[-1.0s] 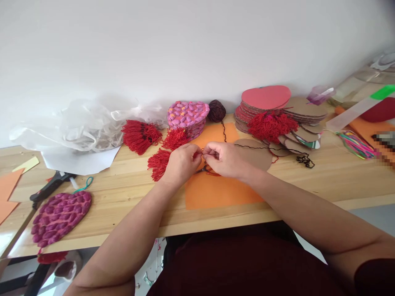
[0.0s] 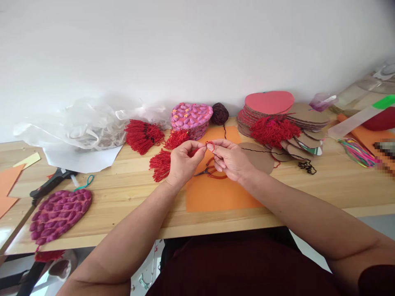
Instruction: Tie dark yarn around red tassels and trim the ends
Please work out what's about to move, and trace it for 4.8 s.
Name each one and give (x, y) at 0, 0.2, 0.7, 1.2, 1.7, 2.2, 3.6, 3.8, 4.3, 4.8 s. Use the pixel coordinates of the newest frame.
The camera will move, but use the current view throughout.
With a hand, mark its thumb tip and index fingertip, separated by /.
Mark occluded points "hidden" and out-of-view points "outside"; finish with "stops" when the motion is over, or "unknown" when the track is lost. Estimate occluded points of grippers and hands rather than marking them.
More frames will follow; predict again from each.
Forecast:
red yarn tassel with loop: (208, 146) (209, 147) (208, 147) (200, 144) (200, 144) (208, 156) (209, 146) (210, 146) (203, 141) (201, 142)
dark yarn strand: (209, 149) (210, 149) (210, 149) (203, 152) (203, 150) (211, 157) (211, 149) (212, 149) (205, 148) (203, 151)
left hand: (208, 148)/(205, 150) (210, 150)/(207, 150) (208, 150)/(206, 151) (197, 147)/(198, 146) (196, 146)/(197, 147) (209, 161)/(210, 162) (210, 151)/(207, 151) (211, 152)/(207, 151) (202, 145)/(200, 146) (196, 147)/(198, 147)
right hand: (207, 146)/(211, 146) (208, 146)/(212, 146) (210, 140)/(215, 147) (201, 156)/(206, 157) (202, 155)/(206, 156) (211, 151)/(212, 153) (209, 140)/(214, 147) (210, 140)/(215, 147) (207, 146)/(212, 149) (203, 156)/(205, 158)

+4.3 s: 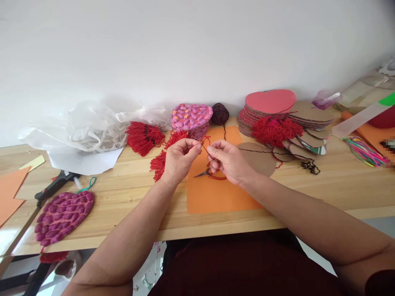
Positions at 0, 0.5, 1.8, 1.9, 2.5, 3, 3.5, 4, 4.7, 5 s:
red yarn tassel with loop: (203, 142) (201, 143) (205, 148) (206, 148) (208, 149) (201, 144) (203, 149) (211, 152) (204, 149) (207, 153)
dark yarn strand: (205, 149) (203, 152) (207, 152) (208, 152) (209, 150) (202, 150) (204, 154) (211, 155) stops
left hand: (202, 146)/(200, 147) (196, 148)/(197, 148) (207, 150)/(205, 150) (207, 150)/(206, 151) (209, 151)/(207, 152) (198, 144)/(196, 145) (198, 151)/(201, 151) (208, 155)/(206, 155) (206, 148)/(201, 150) (209, 151)/(203, 152)
right hand: (207, 147)/(212, 149) (203, 157)/(206, 159) (207, 145)/(210, 148) (206, 145)/(211, 148) (209, 144)/(213, 147) (202, 154)/(207, 155) (207, 156)/(207, 158) (207, 151)/(212, 151) (206, 156)/(204, 147) (209, 150)/(212, 152)

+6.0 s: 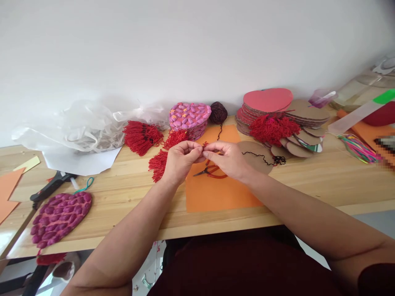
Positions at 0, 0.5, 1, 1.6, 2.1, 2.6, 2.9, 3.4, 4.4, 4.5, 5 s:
red yarn tassel with loop: (204, 146) (203, 148) (209, 156) (206, 146) (211, 145) (211, 145) (212, 145) (210, 147) (200, 144) stops
dark yarn strand: (204, 151) (204, 153) (211, 157) (207, 150) (210, 149) (211, 149) (212, 150) (209, 151) (201, 149) (202, 147) (205, 147)
left hand: (207, 147)/(201, 150) (199, 149)/(200, 149) (209, 161)/(209, 162) (203, 147)/(201, 147) (208, 149)/(206, 150) (207, 151)/(206, 149) (210, 152)/(205, 152) (210, 154)/(207, 152) (202, 145)/(198, 149) stops
right hand: (203, 152)/(201, 153) (204, 155)/(206, 159) (209, 150)/(212, 155) (207, 149)/(209, 148) (207, 144)/(213, 145) (209, 144)/(214, 144) (208, 146)/(212, 146) (203, 147)/(210, 147) (202, 148)/(204, 151) (205, 148)/(205, 151) (204, 155)/(208, 145)

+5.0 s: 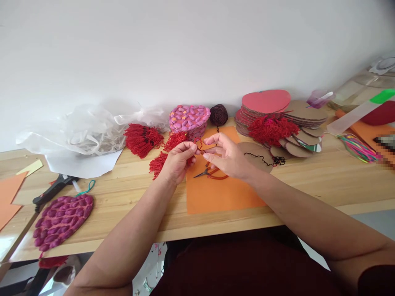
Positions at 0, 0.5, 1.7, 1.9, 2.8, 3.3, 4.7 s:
right hand: (203, 156)/(207, 147) (202, 159)/(205, 161) (204, 154)/(205, 154) (204, 154)/(205, 155) (203, 154)/(204, 153) (201, 154)/(205, 156) (204, 155)/(207, 156)

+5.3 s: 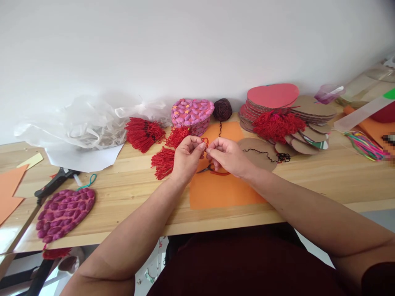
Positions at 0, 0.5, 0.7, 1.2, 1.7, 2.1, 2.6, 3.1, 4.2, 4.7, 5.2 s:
right hand: (207, 150)/(210, 151) (208, 150)/(209, 146) (209, 151)/(203, 145) (207, 150)/(206, 149) (208, 150)/(206, 152) (207, 151)/(206, 148) (209, 149)/(210, 151) (209, 150)/(208, 148) (208, 147)/(210, 149) (210, 144)/(213, 148) (202, 152)/(206, 157)

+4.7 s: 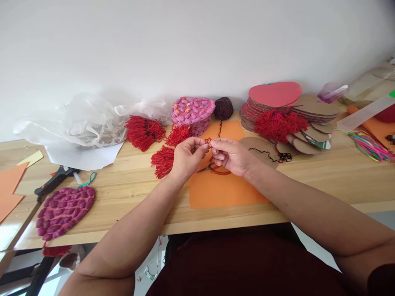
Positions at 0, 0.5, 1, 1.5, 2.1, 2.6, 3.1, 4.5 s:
red yarn tassel with loop: (207, 143) (205, 140) (204, 141) (209, 143) (189, 135) (188, 133) (193, 135) (196, 137)
dark yarn strand: (210, 146) (205, 148) (205, 147) (212, 142) (204, 140) (204, 138) (207, 137) (209, 138)
orange-handled scissors: (215, 167) (215, 167) (215, 167) (215, 167) (215, 167) (216, 160) (222, 154) (225, 155)
left hand: (210, 145)/(206, 147) (207, 143)/(202, 143) (208, 141)/(200, 143) (207, 148)/(208, 147) (193, 138)/(192, 138) (188, 135)/(188, 136) (198, 135)/(193, 136) (203, 137)/(196, 139)
right hand: (210, 143)/(213, 147) (202, 150)/(207, 156) (206, 150)/(209, 150) (211, 146)/(215, 146) (214, 157)/(217, 158) (219, 162)/(219, 162) (210, 162)/(220, 163) (207, 158)/(223, 166)

